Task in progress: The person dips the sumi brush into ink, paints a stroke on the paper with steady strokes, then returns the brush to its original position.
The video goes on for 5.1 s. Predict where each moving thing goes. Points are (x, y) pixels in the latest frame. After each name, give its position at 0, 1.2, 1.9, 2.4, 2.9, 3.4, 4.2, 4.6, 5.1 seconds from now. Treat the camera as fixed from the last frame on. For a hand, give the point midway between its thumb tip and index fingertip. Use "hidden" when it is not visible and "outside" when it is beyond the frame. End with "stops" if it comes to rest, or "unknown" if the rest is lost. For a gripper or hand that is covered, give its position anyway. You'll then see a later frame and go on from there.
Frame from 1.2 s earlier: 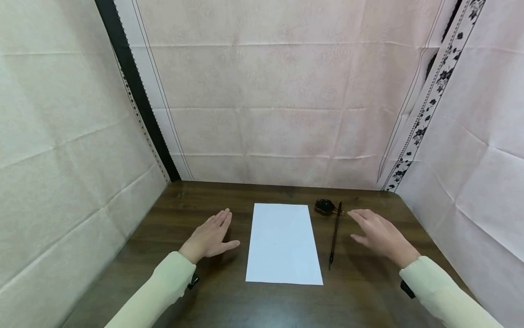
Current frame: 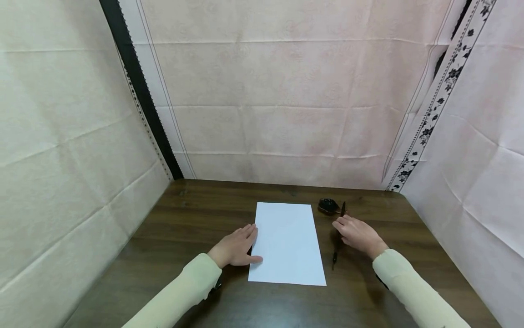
dark sumi brush: (339, 234) (339, 234) (336, 233) (337, 229) (339, 215) (342, 193) (345, 173) (343, 176) (339, 185)
right hand: (336, 231) (339, 229) (338, 228) (338, 224) (340, 211) (340, 194) (340, 179) (338, 180) (334, 189)

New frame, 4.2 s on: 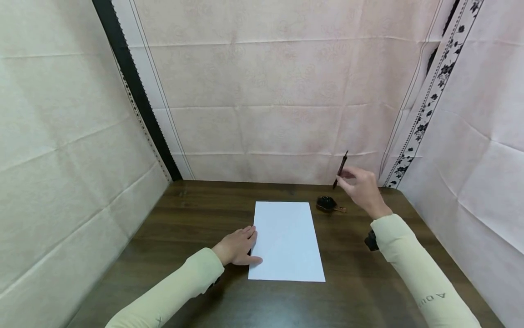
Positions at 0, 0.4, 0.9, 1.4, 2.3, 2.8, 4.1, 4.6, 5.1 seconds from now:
dark sumi brush: (341, 170) (339, 173) (336, 182) (335, 188) (335, 185) (335, 184) (340, 180) stops
right hand: (337, 176) (334, 177) (331, 186) (330, 193) (330, 190) (330, 188) (336, 183) stops

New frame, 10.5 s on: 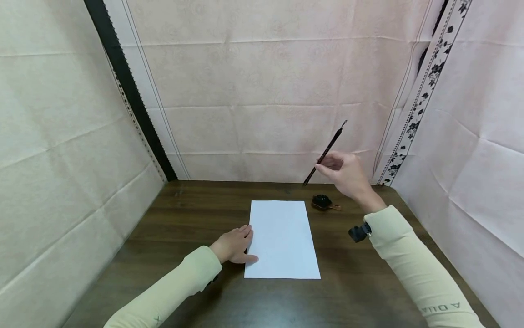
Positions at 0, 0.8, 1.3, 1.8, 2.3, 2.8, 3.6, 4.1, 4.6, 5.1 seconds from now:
dark sumi brush: (323, 157) (284, 182) (275, 194) (272, 203) (273, 206) (275, 207) (284, 206) (291, 205) (298, 205) (303, 202)
right hand: (315, 165) (278, 188) (270, 201) (267, 207) (267, 212) (270, 212) (278, 211) (286, 212) (293, 212) (298, 208)

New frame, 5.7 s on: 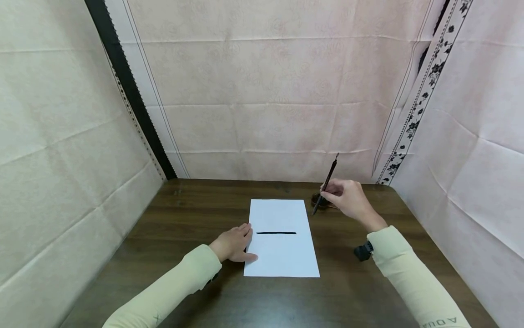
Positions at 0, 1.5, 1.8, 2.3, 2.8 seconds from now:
dark sumi brush: (325, 187) (332, 208) (332, 213) (332, 218) (332, 225)
right hand: (319, 193) (331, 205) (332, 209) (332, 215) (333, 221)

